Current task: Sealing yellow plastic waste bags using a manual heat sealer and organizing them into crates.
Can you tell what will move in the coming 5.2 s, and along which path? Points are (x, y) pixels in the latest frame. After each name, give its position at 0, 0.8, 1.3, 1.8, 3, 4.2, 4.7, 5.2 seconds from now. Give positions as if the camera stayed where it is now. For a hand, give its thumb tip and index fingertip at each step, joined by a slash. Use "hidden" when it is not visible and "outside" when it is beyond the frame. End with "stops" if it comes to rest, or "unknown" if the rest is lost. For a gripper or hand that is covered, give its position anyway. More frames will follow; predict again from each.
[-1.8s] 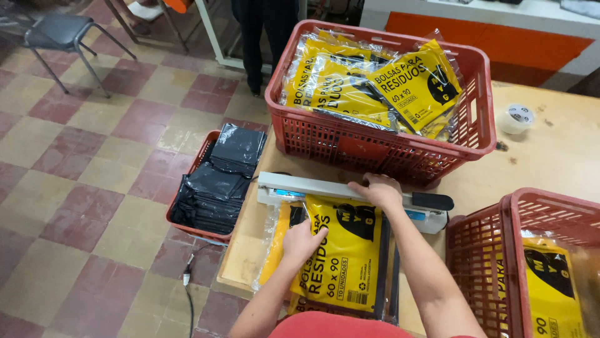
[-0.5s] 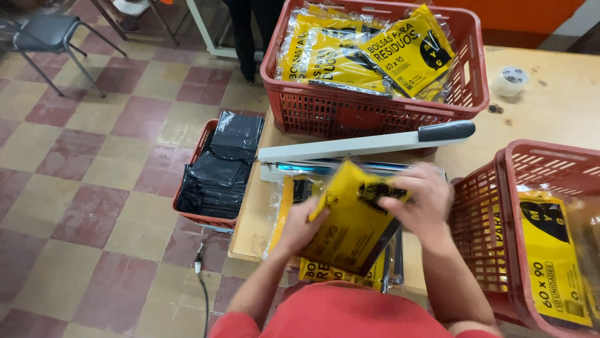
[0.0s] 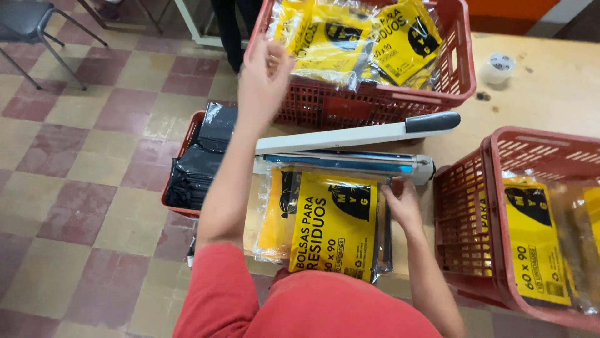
white manual heat sealer with lever: (352, 138) (352, 138) (352, 138) (347, 141) (339, 151) (360, 136) stops
yellow waste bag pack: (336, 225) (335, 218) (331, 210) (330, 211) (330, 210) (333, 214) (351, 183) (416, 40)
left hand: (291, 57)/(286, 61) (295, 179)/(296, 182) (290, 166)/(293, 169) (285, 166)/(288, 166) (312, 182)/(299, 191) (313, 212)/(303, 219) (317, 166)/(315, 163) outside
right hand: (385, 185)/(390, 182) (373, 173)/(378, 171) (377, 156)/(382, 156) (342, 123)/(355, 126) (337, 141)/(354, 143) (329, 161)/(336, 161) (446, 257)/(453, 230) (523, 295)/(523, 297)

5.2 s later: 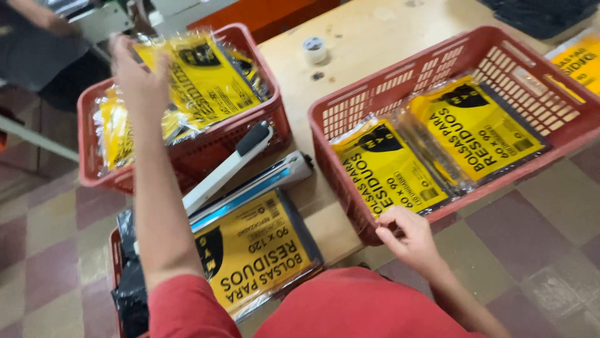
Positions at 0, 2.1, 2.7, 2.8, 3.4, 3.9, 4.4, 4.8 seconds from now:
white manual heat sealer with lever: (225, 178) (225, 178) (225, 178) (225, 178) (225, 178) (222, 179) (226, 193) (225, 192)
yellow waste bag pack: (202, 83) (216, 84) stops
yellow waste bag pack: (473, 127) hidden (217, 256) (227, 252) (248, 246) (244, 244) (246, 248) (241, 245)
left hand: (164, 54)/(133, 37) (284, 240)/(255, 201) (186, 271)/(186, 263) (195, 258)/(198, 253) (197, 233)/(208, 243) (195, 234)/(205, 237) (205, 233)/(211, 242) (215, 233)/(215, 245)

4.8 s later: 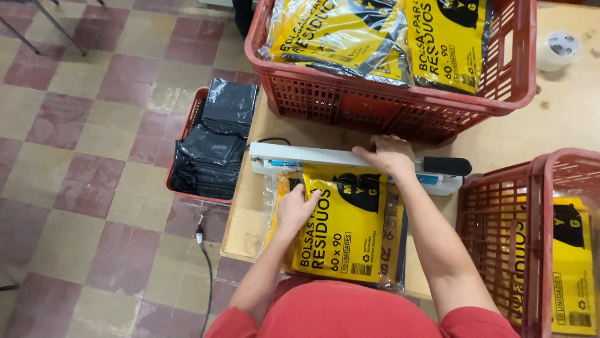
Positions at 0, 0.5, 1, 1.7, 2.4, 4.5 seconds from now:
white manual heat sealer with lever: (356, 158) (356, 160) (357, 158) (374, 154) stops
yellow waste bag pack: (341, 223) (343, 222) (343, 216) (341, 221) (344, 5) (330, 40)
left hand: (323, 191)/(309, 197) (323, 202)/(309, 197) (320, 208)/(309, 205) (318, 235)/(311, 230) (332, 26)/outside (427, 320)/(428, 309)
right hand: (353, 147)/(373, 146) (352, 148)/(373, 150) (359, 138)/(373, 140) (362, 226)/(367, 217) (482, 335)/(484, 320) unknown

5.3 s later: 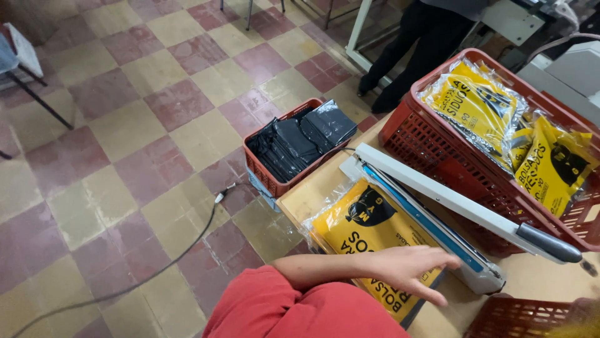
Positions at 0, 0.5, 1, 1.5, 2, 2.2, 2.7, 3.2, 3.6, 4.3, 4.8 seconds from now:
white manual heat sealer with lever: (459, 207) (459, 207) (459, 207) (459, 207) (459, 207) (459, 207) (459, 207) (459, 207) (433, 207) stops
yellow waste bag pack: hidden (465, 258) (395, 234) (382, 238) (381, 248) (380, 249) (379, 246) (381, 242) (377, 247) (384, 237) (383, 241)
left hand: (442, 303)/(457, 268) (389, 224)/(389, 216) (358, 227)/(359, 200) (360, 245)/(358, 215) (357, 226)/(354, 206) (360, 210)/(359, 204) (372, 189)/(370, 191) (373, 186)/(372, 190) (370, 186)/(368, 189) (373, 210)/(361, 212) (377, 217)/(362, 212)

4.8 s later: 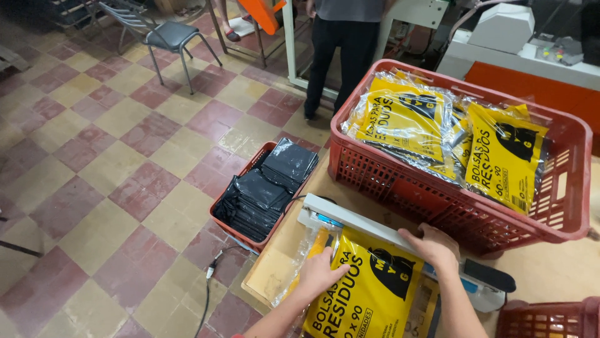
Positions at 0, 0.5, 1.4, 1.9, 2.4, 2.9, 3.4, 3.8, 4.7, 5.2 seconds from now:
white manual heat sealer with lever: (400, 240) (401, 240) (414, 230) (414, 230) (414, 230) (414, 230) (414, 230) (404, 236) (396, 237) (399, 238)
yellow waste bag pack: (366, 289) (363, 294) (365, 300) (409, 249) (493, 152) stops
yellow waste bag pack: hidden hidden (341, 261) (341, 261) (357, 307) (357, 302) (365, 295) (365, 298) (365, 294) (366, 300)
left hand: (350, 265)/(334, 264) (352, 269)/(334, 266) (353, 282)/(348, 295) (321, 284)/(321, 279) (327, 274)/(317, 266) (333, 243)/(333, 246) (337, 233)/(338, 238) (338, 233)/(337, 239) (348, 266)/(340, 270) (351, 278)/(340, 277)
right hand: (399, 228)/(418, 238) (400, 226)/(420, 235) (409, 319)/(430, 307) (458, 282)/(469, 279) outside (422, 273)/(423, 273) (421, 252)/(429, 259) (407, 223)/(420, 225) (402, 223)/(412, 233) (403, 223)/(412, 235)

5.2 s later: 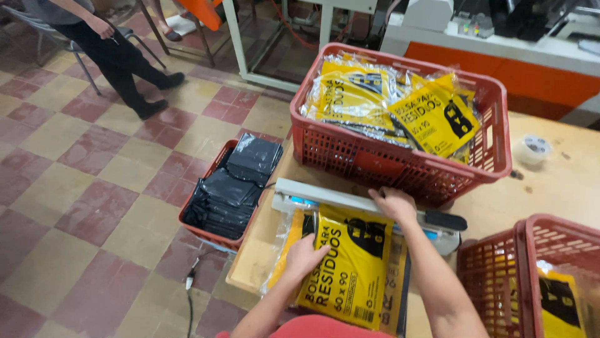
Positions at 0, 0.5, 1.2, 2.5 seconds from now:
white manual heat sealer with lever: (367, 205) (379, 197) stops
yellow waste bag pack: (347, 266) (354, 276) (382, 253) (393, 105)
left hand: (331, 249)/(321, 251) (326, 262)/(323, 264) (329, 236)/(335, 236) outside
right hand: (369, 191)/(379, 201) (348, 230)/(356, 220) outside outside

